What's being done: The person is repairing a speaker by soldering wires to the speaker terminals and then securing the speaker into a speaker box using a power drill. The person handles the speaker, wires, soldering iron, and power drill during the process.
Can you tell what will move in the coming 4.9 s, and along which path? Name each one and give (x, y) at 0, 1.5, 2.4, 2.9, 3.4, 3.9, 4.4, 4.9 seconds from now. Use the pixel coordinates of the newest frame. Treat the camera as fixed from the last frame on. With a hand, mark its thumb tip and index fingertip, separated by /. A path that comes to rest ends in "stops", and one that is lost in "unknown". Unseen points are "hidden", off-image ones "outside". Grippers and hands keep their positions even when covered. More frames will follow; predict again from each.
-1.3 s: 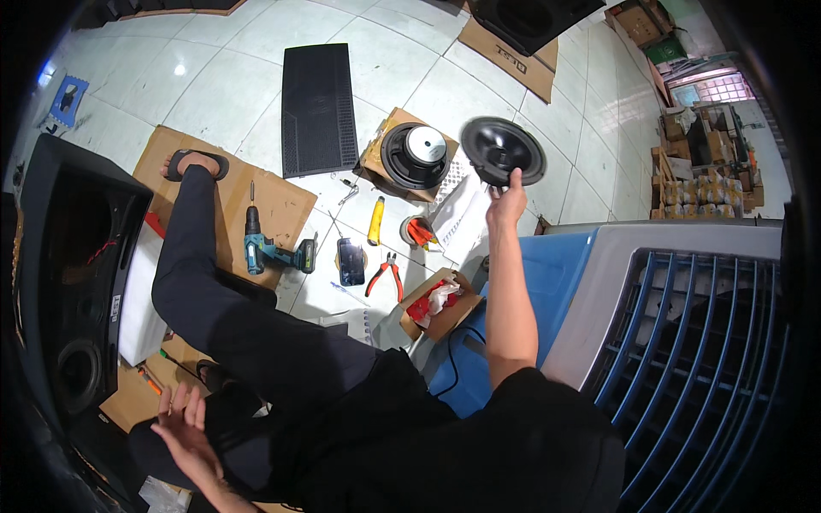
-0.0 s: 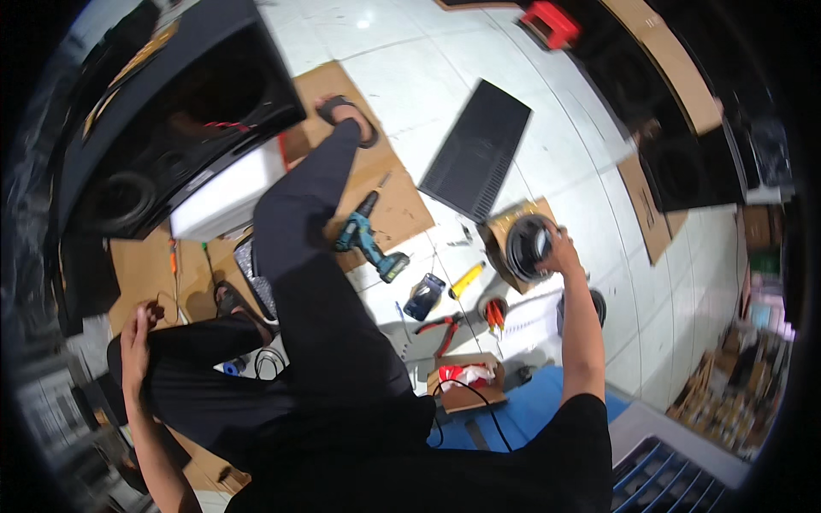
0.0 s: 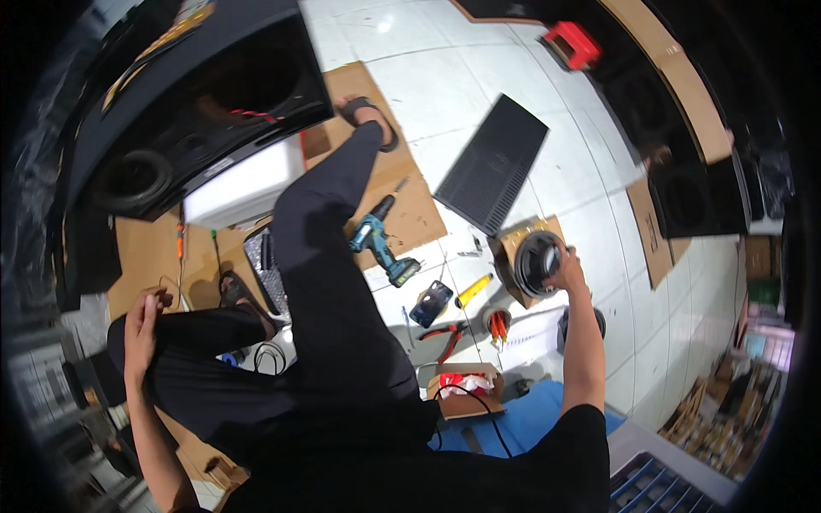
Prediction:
speaker driver with silver magnet: (540, 263) (210, 156) (236, 167) (238, 158) (218, 151) (204, 155) stops
left hand: (149, 297)/(163, 294) (173, 147)/(184, 141) (188, 135)/(196, 126) (192, 140)/(200, 134) (199, 149)/(202, 131) (196, 144)/(207, 123) (213, 135)/(212, 125) (219, 133)/(219, 123)
right hand: (548, 286)/(556, 238) (260, 143)/(253, 183) (248, 165)/(236, 184) (245, 210)/(246, 219) (246, 189)/(277, 160) (237, 185)/(270, 162) (227, 151)/(230, 138) (237, 135)/(238, 132)

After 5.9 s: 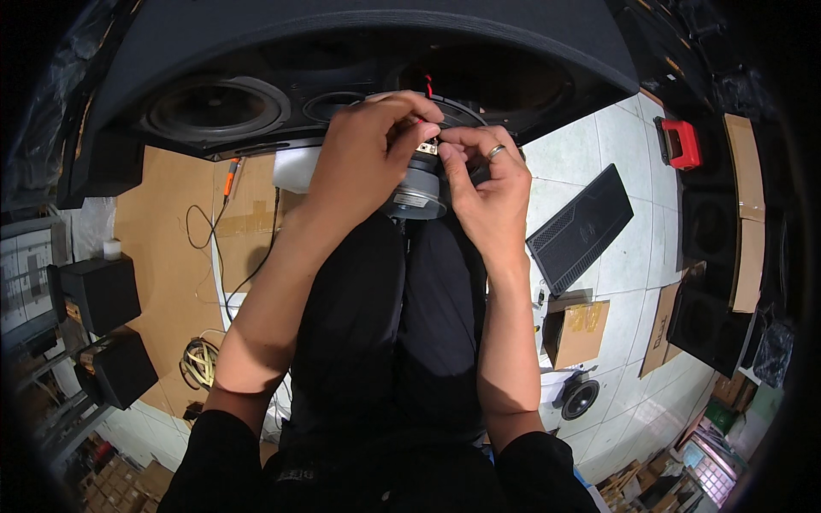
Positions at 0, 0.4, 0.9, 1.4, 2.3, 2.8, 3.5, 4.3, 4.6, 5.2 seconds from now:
speaker driver with silver magnet: (423, 167) (420, 161) (418, 159) (424, 156) (422, 153) (425, 157) (413, 167) (407, 167) (410, 164) (405, 157)
twisted red and black wire: (430, 87) (417, 89) (403, 100) (399, 99) (402, 99) (411, 92) (438, 104) (454, 102) (467, 87) (464, 71)
left hand: (433, 128)/(434, 115) (418, 130)/(415, 117) (409, 148)/(407, 139) (413, 145)/(410, 139) (421, 148)/(416, 141) (430, 138)/(424, 126) (408, 131)/(419, 113) (413, 151)/(408, 136) (406, 141)/(405, 127) (410, 149)/(411, 135)
right hand: (449, 149)/(449, 137) (448, 149)/(457, 138) (445, 143)/(461, 127) (446, 146)/(460, 127) (443, 157)/(445, 143) (434, 157)/(440, 144) (433, 152)/(442, 143) (437, 147)/(439, 137) (448, 142)/(447, 133) (441, 138)/(445, 134)

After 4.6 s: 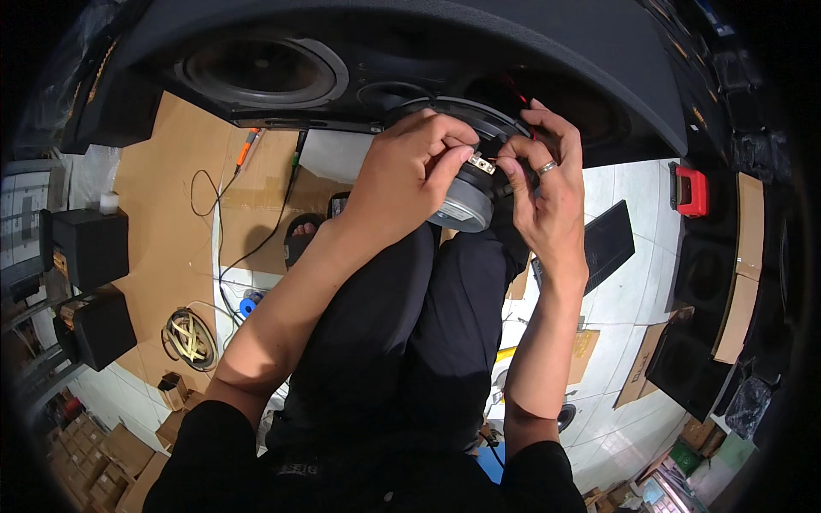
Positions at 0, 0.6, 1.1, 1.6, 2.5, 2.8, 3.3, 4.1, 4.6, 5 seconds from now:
speaker driver with silver magnet: (464, 173) (465, 166) (459, 160) (456, 155) (458, 147) (458, 153) (464, 161) stops
twisted red and black wire: (526, 108) (516, 91) (515, 85) (525, 89) (531, 94) (529, 94) (504, 95) (527, 125) (519, 121) (504, 122)
left hand: (465, 149)/(468, 136) (468, 158)/(472, 145) (471, 157)/(476, 144) (469, 153)/(473, 141) (464, 154)/(471, 145) (465, 147)/(469, 140) (468, 154)/(473, 144) (472, 153)/(466, 146) (476, 154)/(469, 152) (352, 182)/(353, 185)
right hand: (505, 159)/(507, 151) (500, 155)/(506, 152) (499, 156)/(507, 155) (496, 161)/(504, 162) (485, 158)/(496, 162) (489, 157)/(499, 156) (489, 137)/(501, 130) (496, 175)/(505, 166) (502, 157)/(505, 163) (525, 168)/(528, 159)

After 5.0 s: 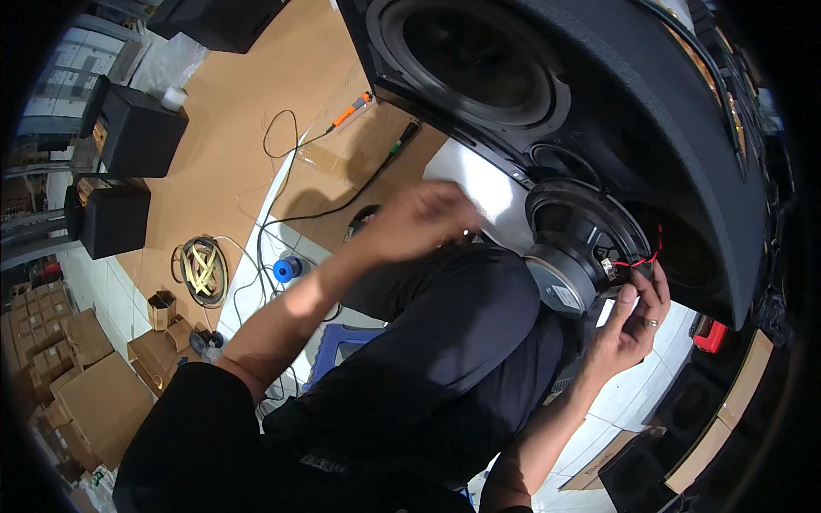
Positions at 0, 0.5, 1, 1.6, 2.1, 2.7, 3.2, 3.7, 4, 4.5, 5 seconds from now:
green and black soldering iron: (404, 139) (400, 138) (309, 238) (351, 275) (468, 333) (622, 356) (641, 347) (644, 341) (644, 338) (648, 341) (651, 341)
thin silver solder wire: (244, 199) (244, 199) (244, 199) (244, 185) (252, 226) (565, 245) (627, 268) (628, 265) stops
left hand: (479, 219)/(473, 218) (398, 154)/(385, 148) (322, 297)/(322, 308) (265, 178)/(258, 175) (245, 214)/(248, 200) (512, 258)/(522, 246) (591, 251)/(586, 238) (594, 245)/(589, 231) stops
right hand: (633, 284)/(635, 274) (615, 341)/(623, 322) (381, 287)/(333, 242) (338, 316)/(342, 274) (436, 406)/(455, 366) (626, 396)/(632, 374) (638, 379)/(649, 357) (641, 373)/(651, 349) (644, 370)/(654, 346) stops

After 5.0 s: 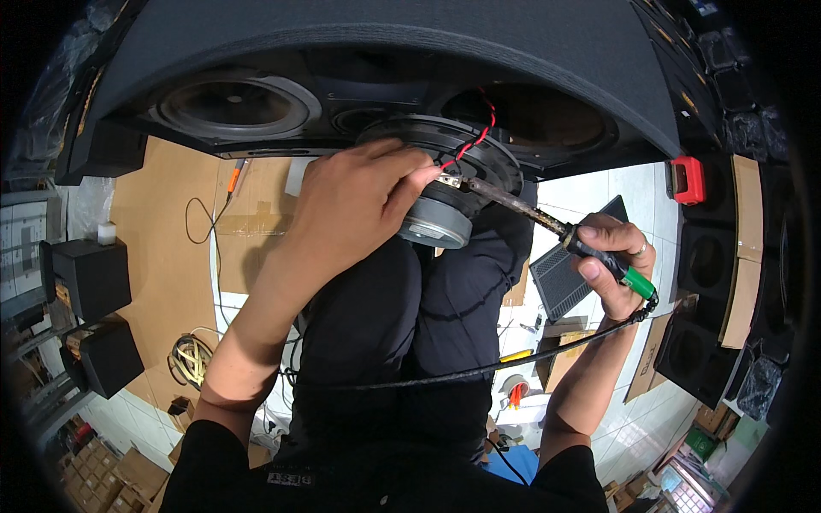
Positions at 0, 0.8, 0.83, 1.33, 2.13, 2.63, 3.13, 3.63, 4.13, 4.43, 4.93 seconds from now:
green and black soldering iron: (563, 232) (565, 230) (565, 230) (561, 226) (547, 228) (539, 223) (537, 226) (537, 227) (526, 239) (520, 247) (520, 251)
thin silver solder wire: (440, 169) (446, 165) (446, 165) (436, 167) (411, 168) stops
left hand: (430, 172)/(423, 161) (436, 169)/(427, 162) (436, 169)/(427, 162) (428, 168)/(419, 160) (406, 167)/(394, 159) (411, 163)/(394, 157) stops
right hand: (576, 270)/(585, 237) (583, 264)/(588, 232) (583, 262)/(588, 232) (582, 258)/(586, 229) (567, 263)/(573, 231) (560, 258)/(565, 227) (559, 261)/(564, 233) (560, 262)/(562, 233) (537, 283)/(551, 248) (522, 286)/(540, 258) (520, 288)/(541, 263)

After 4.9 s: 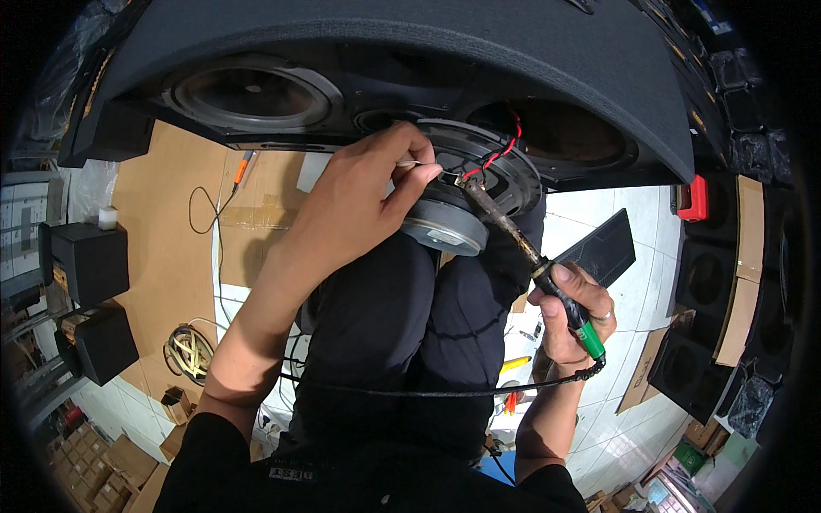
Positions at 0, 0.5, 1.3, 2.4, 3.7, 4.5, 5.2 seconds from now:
green and black soldering iron: (536, 263) (535, 263) (530, 268) (430, 325) (538, 275) stops
thin silver solder wire: (441, 171) (442, 170) (444, 172) (212, 217) (378, 209) (421, 200) (453, 181)
left hand: (437, 168)/(422, 160) (443, 170)/(425, 161) (442, 172)/(427, 163) (216, 235)/(213, 236) (364, 210)/(358, 196) (410, 209)/(405, 199) (438, 181)/(431, 174)
right hand: (534, 299)/(556, 276) (535, 300)/(556, 274) (527, 303)/(550, 281) (433, 371)/(449, 341) (535, 320)/(562, 286) (528, 323)/(554, 288) (528, 325)/(555, 289)

